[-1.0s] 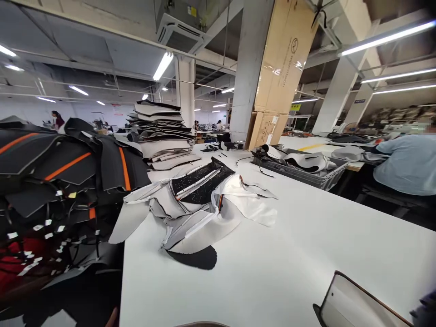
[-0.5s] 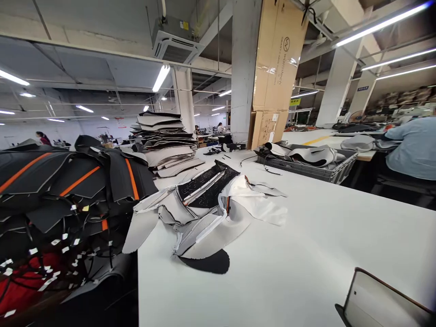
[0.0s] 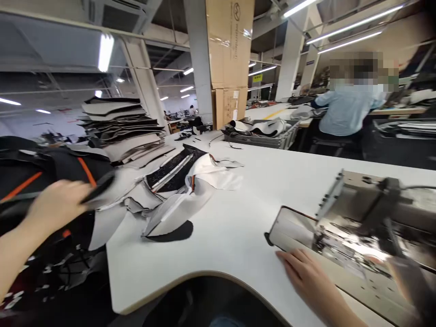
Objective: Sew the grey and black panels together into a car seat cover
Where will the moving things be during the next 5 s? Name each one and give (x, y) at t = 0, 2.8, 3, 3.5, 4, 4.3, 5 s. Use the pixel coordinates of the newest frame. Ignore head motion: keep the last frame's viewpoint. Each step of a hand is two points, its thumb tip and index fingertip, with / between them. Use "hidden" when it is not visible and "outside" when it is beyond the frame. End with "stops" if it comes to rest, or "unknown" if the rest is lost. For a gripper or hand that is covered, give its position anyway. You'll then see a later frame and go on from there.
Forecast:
grey and black partly sewn seat cover: (169, 186) (169, 186) (169, 186) (201, 209) (200, 210) (206, 215) (204, 218)
black leather panel: (99, 189) (247, 243) (242, 244) (267, 264) (262, 270) (279, 295) (288, 319)
left hand: (121, 194)/(124, 200) (239, 205)/(237, 197) (230, 214)/(225, 204) (281, 235)/(274, 237) (283, 219)/(289, 214) (302, 239)/(310, 236) (318, 244)/(317, 249)

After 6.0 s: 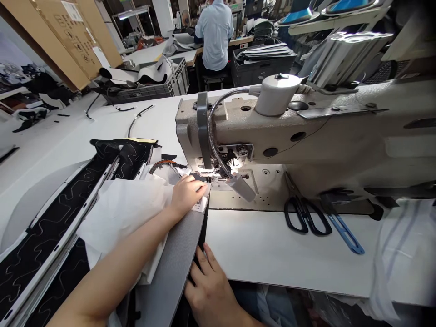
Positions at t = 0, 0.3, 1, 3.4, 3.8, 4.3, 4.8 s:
grey and black partly sewn seat cover: (112, 229) (111, 230) (117, 230) (80, 242) (104, 240) (125, 227) (131, 215)
black leather panel: (193, 272) (192, 273) (189, 276) hidden (182, 298) (190, 280) (184, 278)
left hand: (203, 184)/(204, 188) (206, 200)/(204, 197) (196, 224)/(202, 195) (72, 224)/(81, 212) (188, 269)/(196, 224) (195, 247)/(202, 217) (198, 216)/(205, 193)
right hand: (181, 279)/(177, 271) (181, 296)/(177, 278) (177, 307)/(171, 288) unknown

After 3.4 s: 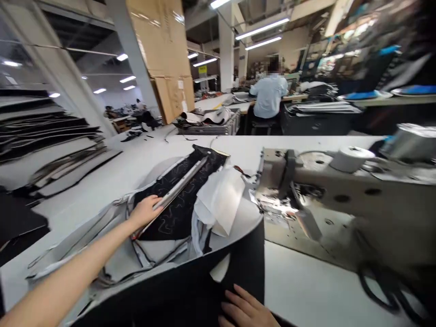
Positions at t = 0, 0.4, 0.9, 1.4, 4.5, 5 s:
grey and black partly sewn seat cover: (160, 223) (192, 222) (201, 221) (202, 215) (204, 210) (206, 208)
black leather panel: hidden (233, 312) (242, 298) (238, 292) hidden (238, 289)
left hand: (163, 207)/(164, 202) (246, 282)/(252, 245) (252, 265)/(256, 242) (254, 239)/(258, 221) (252, 243)/(256, 225) (260, 232)/(263, 215)

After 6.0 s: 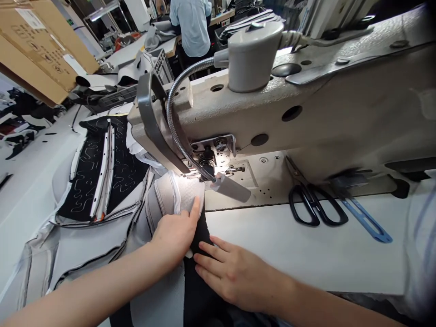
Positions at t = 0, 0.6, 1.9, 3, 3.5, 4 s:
grey and black partly sewn seat cover: (116, 218) (118, 210) (123, 203) (116, 206) stops
black leather panel: (201, 286) (209, 270) (202, 272) (185, 277) stops
left hand: (182, 224)/(198, 198) (184, 206)/(197, 192) (188, 201)/(196, 205) (187, 212)/(202, 199) (198, 208)/(203, 201) (200, 205)/(202, 197)
right hand: (208, 277)/(196, 267) (216, 236)/(202, 233) (199, 241)/(193, 238) (192, 255)/(187, 251) (196, 240)/(192, 238) (206, 249)/(199, 246)

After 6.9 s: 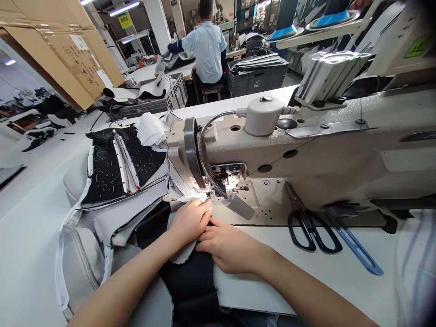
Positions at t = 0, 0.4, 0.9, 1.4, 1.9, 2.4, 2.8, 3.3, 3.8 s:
black leather panel: (191, 277) (193, 272) (193, 275) (193, 275) (193, 274) (195, 274) (193, 275) (194, 284) (194, 294)
left hand: (207, 210)/(207, 213) (209, 213)/(210, 208) (208, 212)/(208, 213) (207, 212)/(208, 208) (208, 212)/(207, 209) (208, 213)/(206, 203) (207, 212)/(208, 205) (208, 210)/(207, 213) unknown
right hand: (215, 250)/(203, 254) (222, 207)/(212, 202) (222, 206)/(209, 200) (220, 207)/(209, 201) (217, 206)/(208, 201) (220, 209)/(211, 200) (230, 216)/(215, 213) unknown

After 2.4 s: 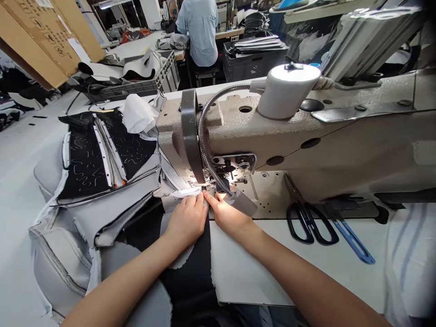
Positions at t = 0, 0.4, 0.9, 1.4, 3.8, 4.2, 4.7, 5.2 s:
grey and black partly sewn seat cover: (112, 198) (113, 198) (114, 198) hidden hidden (116, 199) (121, 198) (124, 192)
black leather panel: (191, 272) (189, 276) (190, 285) (191, 295) (192, 283) (193, 287) (190, 281) (183, 297)
left hand: (204, 207)/(202, 197) (203, 207)/(203, 199) (204, 204)/(203, 207) unknown
right hand: (216, 203)/(206, 194) (228, 211)/(211, 208) unknown

